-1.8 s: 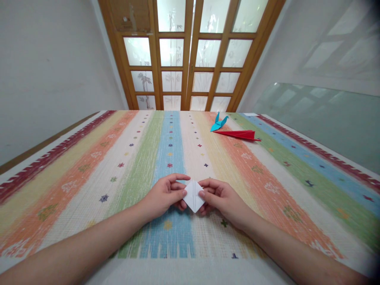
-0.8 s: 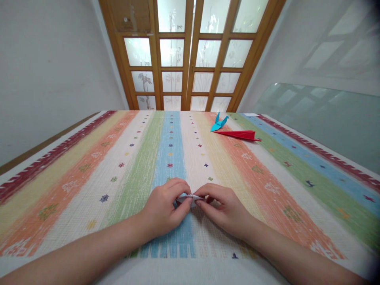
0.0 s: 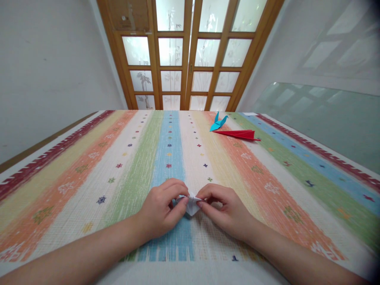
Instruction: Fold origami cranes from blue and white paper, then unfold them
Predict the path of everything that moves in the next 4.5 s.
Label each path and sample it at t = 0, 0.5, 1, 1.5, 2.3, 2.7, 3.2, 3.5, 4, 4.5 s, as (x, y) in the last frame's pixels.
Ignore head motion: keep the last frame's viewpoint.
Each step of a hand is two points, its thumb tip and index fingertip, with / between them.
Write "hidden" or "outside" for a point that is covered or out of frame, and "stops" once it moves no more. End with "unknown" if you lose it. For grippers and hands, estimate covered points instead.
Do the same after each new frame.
white origami paper boat: (191, 204) (193, 200) (194, 203) (194, 196) (189, 198) (190, 200) (189, 198) (188, 200) (188, 196) (194, 194)
left hand: (186, 199)/(190, 200) (190, 201)/(197, 200) (188, 198)/(195, 197) (181, 188)/(185, 185) (182, 189)/(191, 188) (184, 187)/(188, 189) (181, 191)/(188, 186) (183, 192)/(190, 185) (183, 188)/(186, 190) (186, 189)/(195, 186)
right hand: (199, 203)/(197, 205) (198, 203)/(193, 196) (201, 203)/(200, 204) (207, 197)/(208, 200) (208, 204)/(195, 201) (202, 209)/(200, 209) (200, 209)/(200, 209) (197, 215)/(197, 217) (199, 205)/(201, 209) (204, 192)/(195, 187)

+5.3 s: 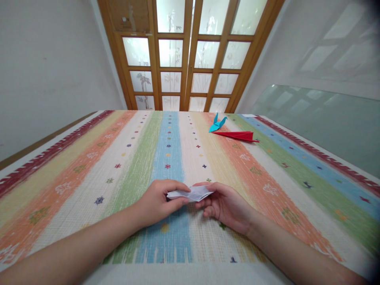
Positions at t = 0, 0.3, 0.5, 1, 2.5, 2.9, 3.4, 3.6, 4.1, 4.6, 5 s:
white origami paper boat: (193, 194) (192, 195) (191, 196) (192, 199) (189, 185) (191, 185) (192, 179) (194, 182) (194, 189) stops
left hand: (187, 200)/(191, 194) (185, 194)/(188, 191) (185, 194)/(189, 193) (186, 200)/(187, 191) (189, 189)/(187, 195) (183, 183)/(182, 197) (182, 182)/(179, 193) (182, 186)/(182, 193) (185, 184)/(187, 177) (182, 182)/(188, 183) (183, 185)/(189, 183)
right hand: (204, 187)/(193, 187) (204, 185)/(195, 184) (196, 198)/(198, 193) (196, 198)/(203, 200) (195, 193)/(198, 188) (199, 191)/(201, 180) (213, 176)/(204, 175) (214, 176)/(204, 176) (203, 188)/(198, 180) (200, 188)/(195, 181) (202, 187)/(194, 182)

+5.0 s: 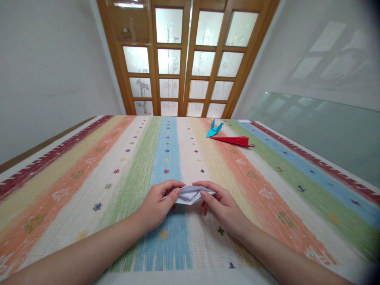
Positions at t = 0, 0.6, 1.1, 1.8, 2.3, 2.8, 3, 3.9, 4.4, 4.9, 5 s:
white origami paper boat: (191, 194) (188, 195) (186, 196) (184, 196) (185, 197) (186, 192) (185, 193) (189, 195) (189, 198) (188, 203) (187, 205)
left hand: (182, 190)/(187, 188) (180, 186)/(184, 186) (181, 186)/(185, 187) (177, 183)/(183, 187) (179, 185)/(183, 188) (171, 178)/(182, 179) (172, 181)/(183, 178) (186, 203)/(187, 181) (180, 196)/(188, 187) (179, 201)/(183, 196) (177, 202)/(183, 197)
right hand: (200, 191)/(192, 187) (198, 193)/(192, 184) (199, 196)/(193, 194) (195, 209)/(193, 208) (195, 209)/(194, 206) (194, 198)/(195, 189) (194, 196)/(196, 181) (195, 198)/(189, 185) (201, 200)/(196, 187) (200, 207)/(208, 203) (201, 208)/(208, 207)

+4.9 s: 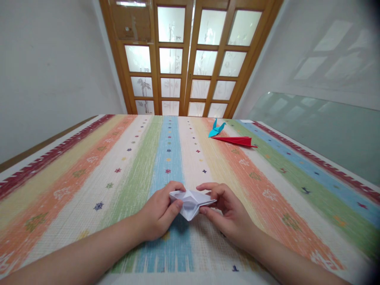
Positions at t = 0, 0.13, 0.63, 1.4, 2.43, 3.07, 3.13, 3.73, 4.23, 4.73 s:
white origami paper boat: (191, 203) (190, 206) (191, 213) (185, 215) (188, 203) (185, 206) (185, 207) (185, 203) (177, 195) (190, 206)
left hand: (182, 202)/(185, 196) (180, 203)/(185, 198) (190, 219)/(188, 207) (199, 231)/(194, 210) (189, 199)/(186, 192) (200, 216)/(194, 198) (199, 218)/(194, 198) (191, 203)/(194, 194) (178, 180)/(195, 198) (193, 199)/(191, 211)
right hand: (203, 208)/(211, 204) (204, 210)/(211, 208) (204, 215)/(200, 203) (195, 211)/(187, 209) (195, 208)/(191, 196) (189, 218)/(185, 206) (190, 219)/(186, 205) (197, 210)/(192, 194) (198, 204)/(193, 190) (196, 206)/(191, 198)

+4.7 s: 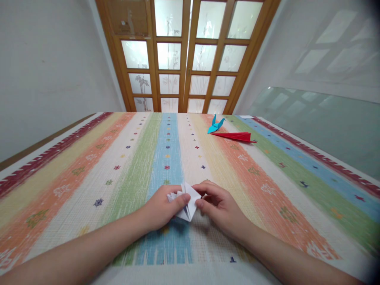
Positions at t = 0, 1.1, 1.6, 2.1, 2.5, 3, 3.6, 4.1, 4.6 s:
white origami paper boat: (188, 201) (187, 199) (193, 198) (190, 200) (188, 191) (189, 182) (185, 188) (184, 184) (204, 152)
left hand: (191, 194)/(190, 206) (183, 187)/(185, 194) (188, 203)/(177, 192) (185, 197)/(177, 196) (179, 183)/(178, 177) (173, 175)/(175, 174) (170, 174)/(173, 171) (163, 166)/(169, 169) (164, 166)/(170, 169)
right hand: (194, 200)/(189, 193) (197, 198)/(201, 202) (203, 195)/(208, 201) (195, 201)/(195, 198) (200, 193)/(198, 188) (205, 183)/(200, 176) (198, 191)/(196, 179) (200, 187)/(199, 186) (219, 157)/(217, 157)

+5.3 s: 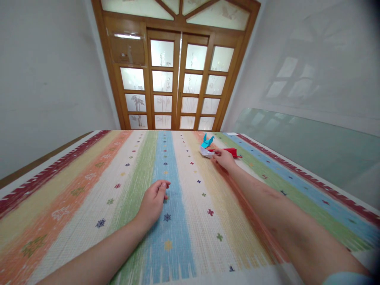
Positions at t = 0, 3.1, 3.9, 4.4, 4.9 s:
right hand: (212, 154)/(213, 152) (207, 181)/(202, 181) (206, 175)/(206, 175) (215, 155)/(217, 153) (213, 156)/(214, 153)

